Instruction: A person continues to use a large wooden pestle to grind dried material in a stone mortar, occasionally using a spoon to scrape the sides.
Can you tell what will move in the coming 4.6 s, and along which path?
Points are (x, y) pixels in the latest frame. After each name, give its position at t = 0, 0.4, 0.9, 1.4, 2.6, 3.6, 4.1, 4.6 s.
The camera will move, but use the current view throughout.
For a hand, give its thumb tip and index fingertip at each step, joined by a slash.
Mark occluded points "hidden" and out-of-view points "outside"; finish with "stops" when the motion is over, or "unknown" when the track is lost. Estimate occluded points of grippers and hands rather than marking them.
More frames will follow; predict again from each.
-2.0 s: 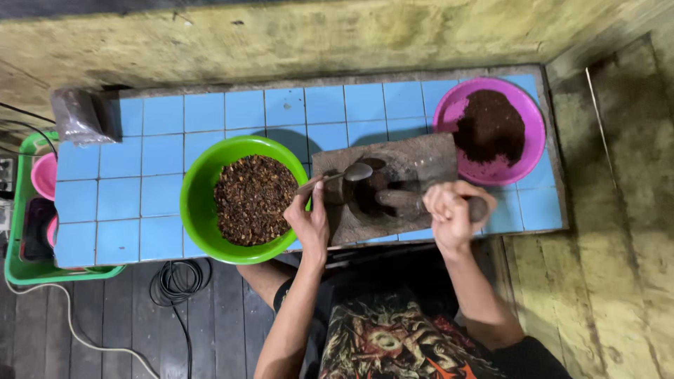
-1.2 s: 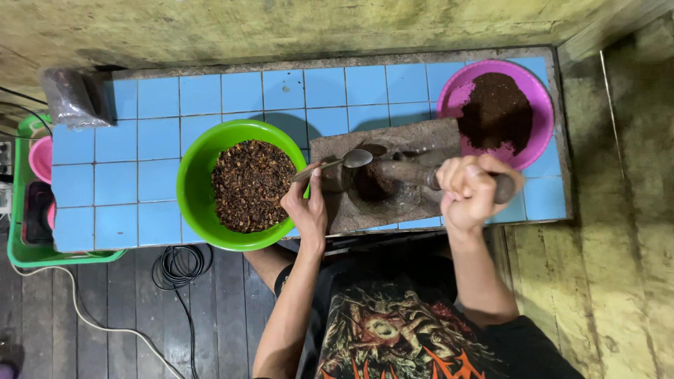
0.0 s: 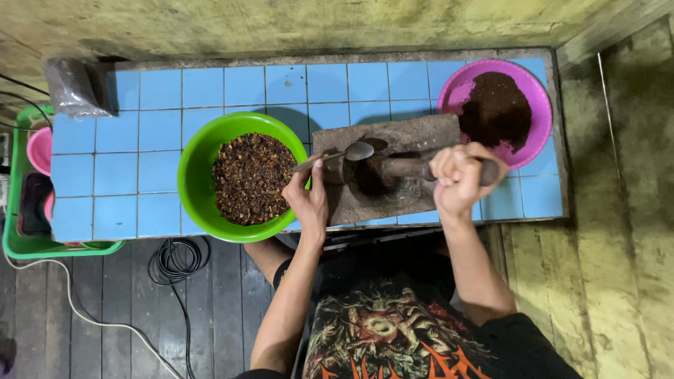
large wooden pestle: (437, 169) (414, 169) (443, 167) (424, 165) (410, 169) (422, 163) (414, 175) (436, 173)
right hand: (454, 155)/(457, 179) (423, 150)/(425, 173) (459, 152)/(462, 177) (435, 147)/(438, 169) (409, 150)/(415, 174) (424, 143)/(429, 165) (416, 162)/(423, 185) (453, 166)/(457, 190)

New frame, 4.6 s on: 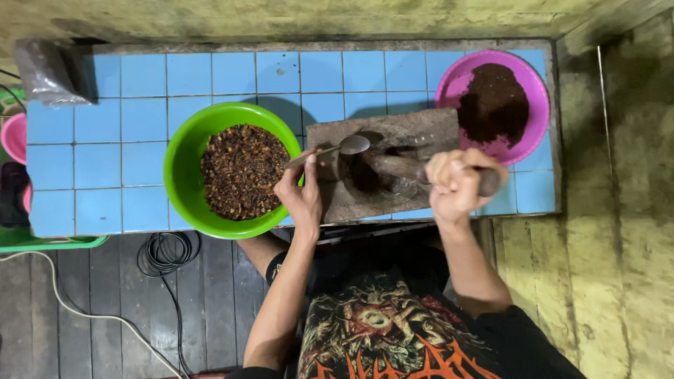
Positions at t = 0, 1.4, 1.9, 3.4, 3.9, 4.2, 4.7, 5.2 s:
large wooden pestle: (435, 173) (401, 158) (394, 160) (400, 162) (409, 159) (409, 162) (412, 171) (433, 166)
right hand: (452, 166)/(455, 190) (399, 157)/(402, 133) (379, 169)/(383, 143) (376, 140)/(378, 156) (413, 137)/(416, 164) (412, 137)/(411, 165) (416, 147)/(417, 176) (449, 151)/(450, 178)

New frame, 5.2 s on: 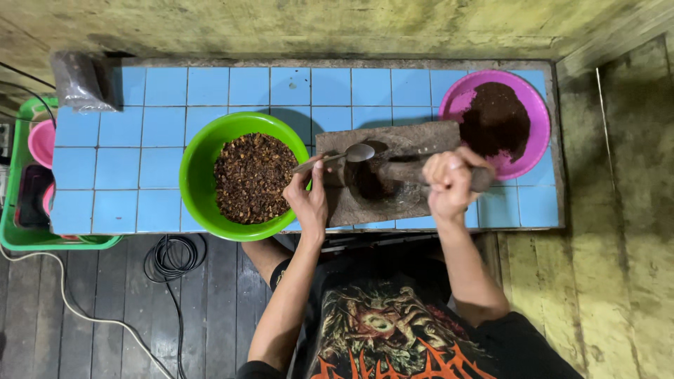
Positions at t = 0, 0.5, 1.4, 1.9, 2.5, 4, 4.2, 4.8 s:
large wooden pestle: (434, 174) (421, 172) (434, 172) (414, 172) (410, 169) (403, 183) (410, 175) (413, 173)
right hand: (449, 160)/(450, 185) (423, 152)/(425, 176) (440, 154)/(444, 180) (412, 153)/(417, 175) (403, 151)/(411, 174) (394, 168)/(403, 192) (408, 156)/(413, 178) (413, 146)/(418, 173)

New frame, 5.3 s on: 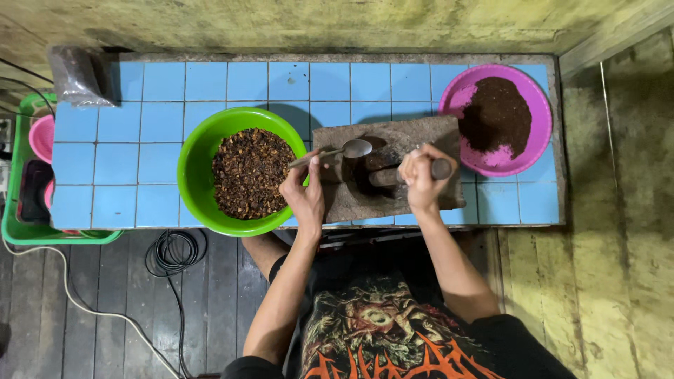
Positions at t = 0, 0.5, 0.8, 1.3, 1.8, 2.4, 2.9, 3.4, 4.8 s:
large wooden pestle: (411, 174) (415, 177) (408, 168) (423, 165) (429, 168) (414, 168) (403, 174) (431, 167) (428, 168)
right hand: (412, 153)/(415, 176) (426, 156)/(426, 182) (408, 144)/(411, 169) (435, 141)/(433, 165) (446, 143)/(447, 169) (419, 144)/(422, 170) (396, 155)/(399, 180) (441, 144)/(441, 175) (437, 143)/(437, 171)

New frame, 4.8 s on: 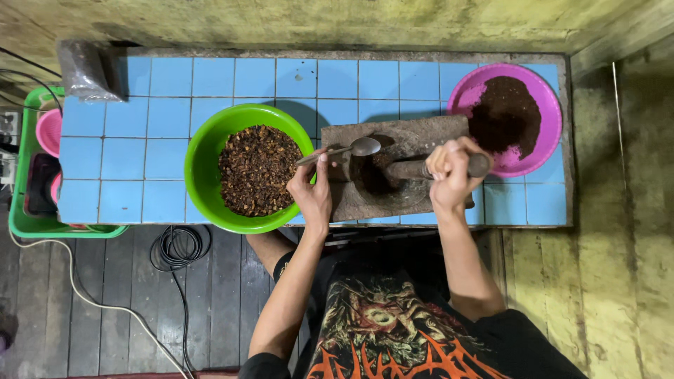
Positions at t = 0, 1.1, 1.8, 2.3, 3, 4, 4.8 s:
large wooden pestle: (437, 167) (410, 172) (421, 173) (419, 186) (422, 167) (419, 169) (416, 172)
right hand: (447, 142)/(446, 171) (404, 153)/(407, 180) (425, 149)/(426, 176) (423, 170)/(422, 192) (421, 152)/(422, 170) (429, 143)/(426, 171) (426, 150)/(423, 173)

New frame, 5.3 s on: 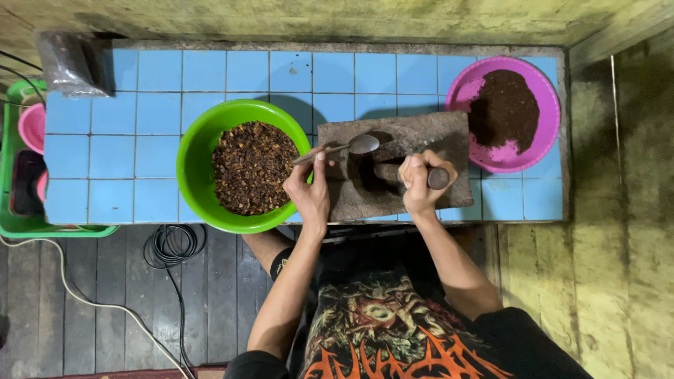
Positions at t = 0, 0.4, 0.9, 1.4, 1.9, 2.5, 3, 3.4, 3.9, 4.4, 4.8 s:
large wooden pestle: (412, 175) (436, 169) (429, 159) (449, 161) (422, 162) (410, 177) (420, 173) (427, 163) (429, 173) (446, 163) (430, 157)
right hand: (410, 154)/(412, 182) (450, 150)/(453, 175) (446, 132)/(445, 157) (468, 140)/(467, 168) (428, 134)/(428, 162) (405, 159)/(405, 183) (429, 151)/(426, 180) (435, 138)/(434, 163) (445, 145)/(440, 172) (464, 144)/(463, 169) (436, 131)/(436, 158)

